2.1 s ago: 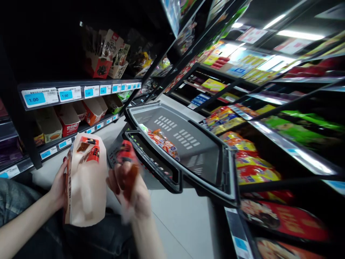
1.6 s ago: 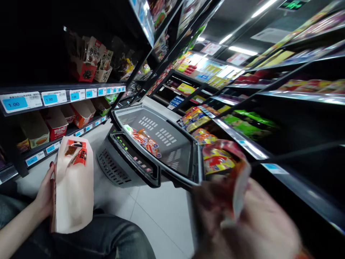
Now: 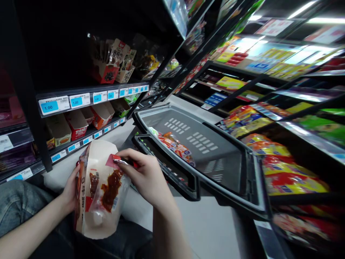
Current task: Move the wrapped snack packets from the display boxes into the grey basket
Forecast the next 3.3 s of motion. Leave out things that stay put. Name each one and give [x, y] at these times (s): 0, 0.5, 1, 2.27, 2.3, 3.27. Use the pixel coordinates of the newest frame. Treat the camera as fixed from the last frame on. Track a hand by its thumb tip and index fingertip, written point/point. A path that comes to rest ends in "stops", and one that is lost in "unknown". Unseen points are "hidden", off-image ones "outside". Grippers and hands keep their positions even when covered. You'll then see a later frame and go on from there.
clear snack packet with red top: [112, 188] [114, 190] [142, 207] [144, 180] [144, 180] [143, 183]
right hand: [117, 160]/[114, 163] [118, 161]/[116, 164] [152, 182]/[151, 190] [144, 149]/[143, 161] [144, 148]/[143, 160] [146, 153]/[146, 166]

